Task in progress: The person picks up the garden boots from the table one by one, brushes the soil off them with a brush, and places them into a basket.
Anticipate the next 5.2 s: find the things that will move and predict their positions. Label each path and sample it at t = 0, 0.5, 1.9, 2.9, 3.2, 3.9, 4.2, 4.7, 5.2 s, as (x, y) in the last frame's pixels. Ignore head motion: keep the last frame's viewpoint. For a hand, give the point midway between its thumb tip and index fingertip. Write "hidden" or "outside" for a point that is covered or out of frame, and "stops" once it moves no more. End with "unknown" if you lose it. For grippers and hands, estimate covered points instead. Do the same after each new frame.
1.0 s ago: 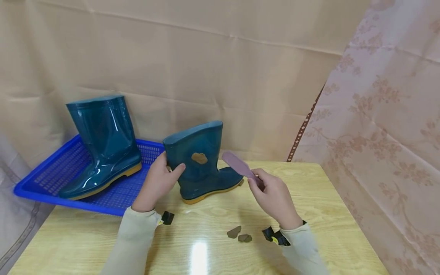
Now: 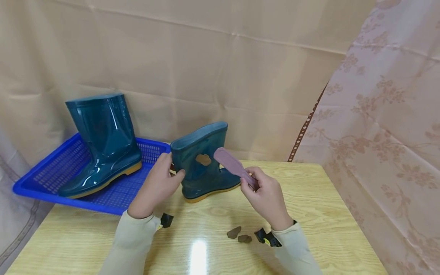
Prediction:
mauve cleaning brush: (234, 167) (228, 164) (213, 171) (210, 177) (210, 176) (214, 177) (216, 177) (215, 168) (219, 169)
left hand: (183, 163) (183, 164) (180, 162) (184, 161) (186, 160) (184, 159) (182, 161) (183, 160) (179, 155)
right hand: (243, 178) (236, 176) (224, 186) (219, 185) (219, 184) (224, 188) (226, 186) (225, 177) (229, 178)

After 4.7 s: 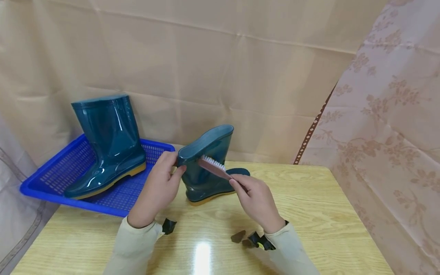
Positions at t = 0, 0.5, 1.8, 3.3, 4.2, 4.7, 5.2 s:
mauve cleaning brush: (219, 171) (223, 172) (222, 175) (224, 176) (224, 184) (225, 172) (230, 174)
right hand: (230, 180) (233, 181) (234, 184) (236, 185) (235, 190) (236, 182) (241, 183)

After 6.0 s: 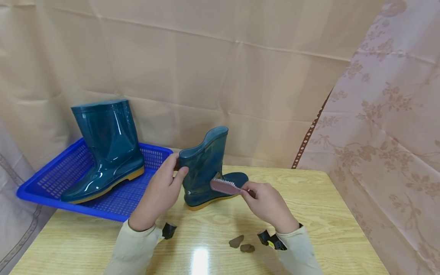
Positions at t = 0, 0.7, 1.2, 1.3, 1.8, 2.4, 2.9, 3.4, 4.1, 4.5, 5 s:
mauve cleaning brush: (230, 189) (224, 187) (246, 193) (248, 186) (218, 181) (230, 174) (216, 182) (242, 193) (241, 180) (238, 183) (241, 176)
left hand: (188, 162) (187, 162) (187, 161) (187, 161) (191, 165) (190, 166) (188, 170) (177, 164) stops
right hand: (241, 194) (236, 194) (253, 196) (256, 190) (235, 188) (240, 185) (232, 190) (250, 198) (250, 189) (247, 191) (253, 188)

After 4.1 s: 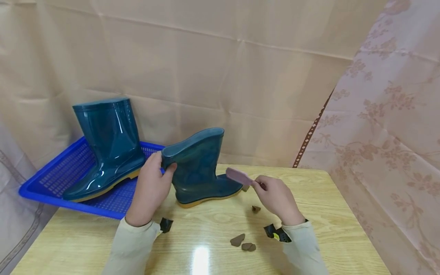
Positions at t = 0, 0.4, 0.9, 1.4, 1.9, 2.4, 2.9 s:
teal rubber boot with yellow sole: (199, 171) (199, 171) (199, 171) (197, 170) (200, 170) (196, 162) hidden
mauve cleaning brush: (243, 179) (239, 182) (243, 175) (258, 187) (276, 201) (293, 218) hidden
left hand: (174, 161) (174, 160) (175, 161) (180, 163) (183, 166) (181, 159) unknown
right hand: (252, 188) (249, 190) (254, 187) (265, 205) (285, 220) (300, 235) unknown

